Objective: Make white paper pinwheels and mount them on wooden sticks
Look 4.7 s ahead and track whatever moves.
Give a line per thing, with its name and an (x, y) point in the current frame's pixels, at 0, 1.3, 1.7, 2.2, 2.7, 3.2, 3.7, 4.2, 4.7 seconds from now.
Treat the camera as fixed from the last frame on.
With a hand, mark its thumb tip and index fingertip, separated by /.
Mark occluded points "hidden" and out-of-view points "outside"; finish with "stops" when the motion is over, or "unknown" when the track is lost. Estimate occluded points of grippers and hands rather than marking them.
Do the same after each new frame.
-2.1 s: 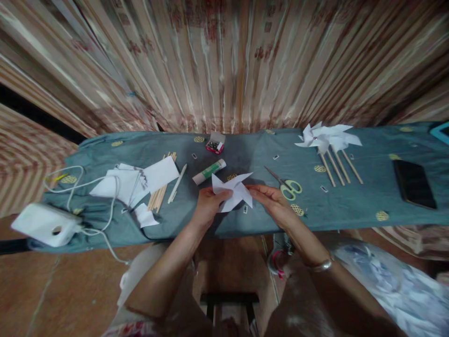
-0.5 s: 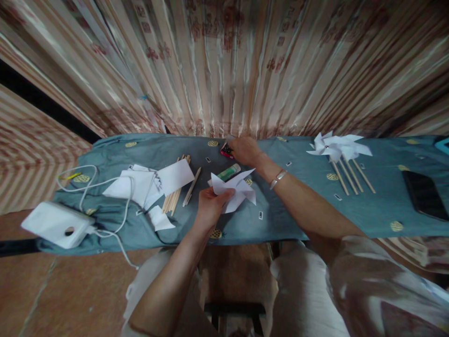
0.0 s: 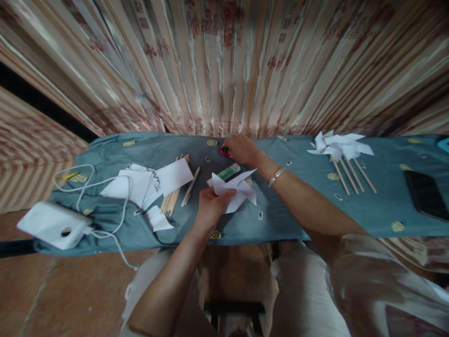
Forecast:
white paper pinwheel: (236, 189) (233, 189) (243, 190) (249, 189) (249, 188) (249, 188) (249, 186) (251, 186) (260, 194)
silver thumbtack: hidden (261, 193) (266, 199) (265, 199) (266, 201) (269, 199) (269, 204) (276, 198) (263, 197)
left hand: (237, 191)/(234, 189) (235, 190)/(232, 189) (244, 191)/(241, 191) (249, 190)/(247, 191) (248, 189)/(247, 189) (248, 189)/(247, 191) (249, 188)/(247, 190) (253, 189)/(250, 189) (265, 196)/(261, 196)
right hand: (231, 149)/(227, 152) (269, 194)/(265, 196) (271, 200)/(267, 199) (268, 200)/(265, 201) (269, 202)/(265, 204) (272, 200)/(268, 199) (272, 204)/(267, 207) (279, 199)/(277, 202) (266, 198)/(266, 200)

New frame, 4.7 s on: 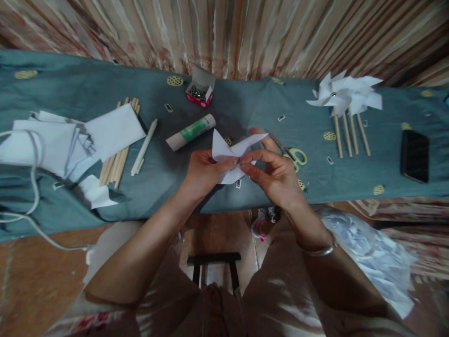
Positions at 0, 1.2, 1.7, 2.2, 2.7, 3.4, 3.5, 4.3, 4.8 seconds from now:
right hand: (241, 164)/(242, 166) (240, 165)/(243, 166) (240, 167)/(243, 166) (239, 167)/(241, 167) (238, 166)/(240, 167) (239, 168)/(239, 155) (239, 169)/(239, 159) (238, 168)/(240, 162) (240, 168)/(241, 163)

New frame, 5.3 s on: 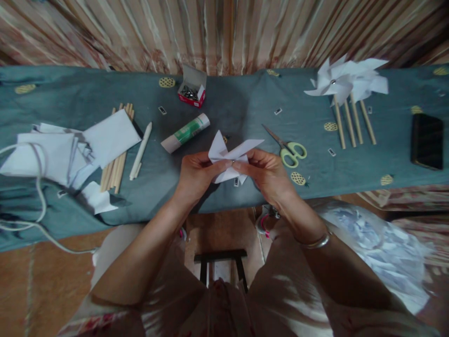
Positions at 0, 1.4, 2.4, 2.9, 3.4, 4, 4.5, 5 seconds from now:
white paper pinwheel: (232, 160) (231, 166) (230, 163) (228, 161) (225, 159) (225, 154) (235, 156) (231, 156)
silver thumbtack: (233, 162) (232, 166) (230, 164) (228, 162) (225, 160) (226, 154) (236, 156) (232, 156)
left hand: (234, 162)/(229, 161) (239, 167)/(230, 163) (236, 164)/(230, 162) (232, 161)/(225, 159) (230, 159)/(223, 155) (204, 141)/(209, 146) (127, 154)/(121, 139) (117, 150)/(120, 147)
right hand: (231, 166)/(236, 162) (229, 168)/(229, 168) (231, 164)/(230, 163) (227, 166)/(226, 159) (223, 162)/(224, 155) (226, 155)/(227, 153) (236, 159)/(237, 158) (233, 157)/(234, 157)

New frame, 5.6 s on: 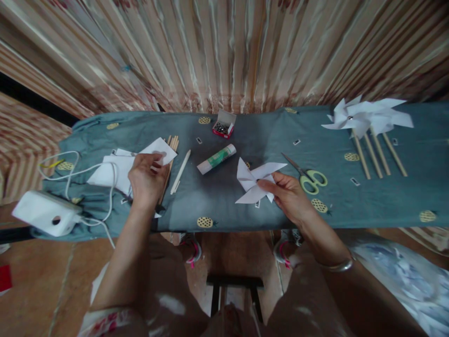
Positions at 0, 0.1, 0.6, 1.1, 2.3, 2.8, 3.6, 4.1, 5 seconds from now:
white paper pinwheel: (256, 182) (256, 182) (256, 182) (258, 182) (258, 226) (257, 217) (256, 216) (257, 217) (257, 208)
silver thumbtack: (257, 182) (257, 182) (256, 182) (258, 182) hidden hidden hidden (258, 213) hidden
wooden stick: hidden hidden (173, 165) (174, 160) (246, 233) (245, 236) (244, 239) (245, 237) (248, 252)
left hand: (167, 164)/(164, 157) (170, 166)/(170, 164) (171, 170)/(171, 170) (171, 171)/(174, 167) (247, 237)/(245, 240) (248, 236)/(246, 240) (247, 241)/(244, 246) (249, 238)/(242, 247) (261, 254)/(252, 246)
right hand: (258, 183)/(258, 182) (258, 182)/(259, 182) (257, 183)/(257, 182) (259, 184)/(260, 183) (263, 227)/(260, 226) (266, 218)/(263, 216) (267, 217)/(261, 214) (262, 213)/(261, 213) (256, 209)/(263, 210)

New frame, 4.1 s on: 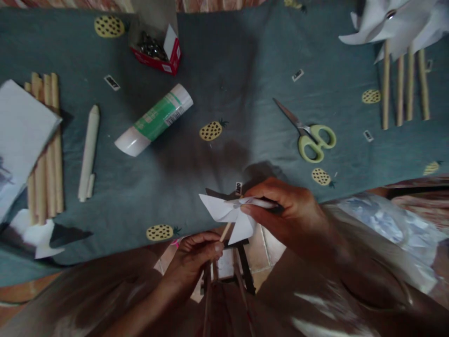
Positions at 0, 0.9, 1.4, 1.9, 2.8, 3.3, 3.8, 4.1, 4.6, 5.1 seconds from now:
white paper pinwheel: (236, 210) (235, 201) (234, 216) (234, 207) (233, 209) (241, 190) (288, 68) (299, 45) (264, 5) (284, 8)
silver thumbtack: (238, 206) hidden hidden hidden hidden (241, 190) (288, 68) (299, 45) (264, 5) (284, 8)
wooden stick: (222, 239) (226, 267) (228, 277) (232, 272) (231, 272) (234, 288) (262, 190) (257, 168) (240, 158) (239, 154)
left hand: (228, 244)/(220, 250) (245, 276)/(233, 251) (248, 287)/(233, 256) (250, 280)/(234, 252) (250, 286)/(236, 250) (264, 313)/(241, 256) (298, 194)/(263, 173) (285, 169)/(259, 158) (265, 155)/(243, 148) (257, 157)/(239, 150)
right hand: (244, 206)/(242, 206) (235, 198)/(245, 199) unknown

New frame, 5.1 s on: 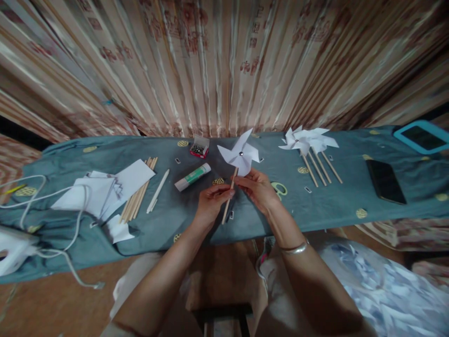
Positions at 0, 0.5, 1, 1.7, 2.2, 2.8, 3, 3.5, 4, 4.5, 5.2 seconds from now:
right hand: (232, 179)/(235, 172) (262, 160)/(263, 160) (259, 165)/(261, 170) (249, 171)/(252, 177) (246, 174)/(247, 178) (242, 176)/(242, 180) (239, 177)/(240, 182) (277, 160)/(277, 168) (263, 162)/(265, 163) (256, 165)/(258, 167) (246, 173)/(253, 181)

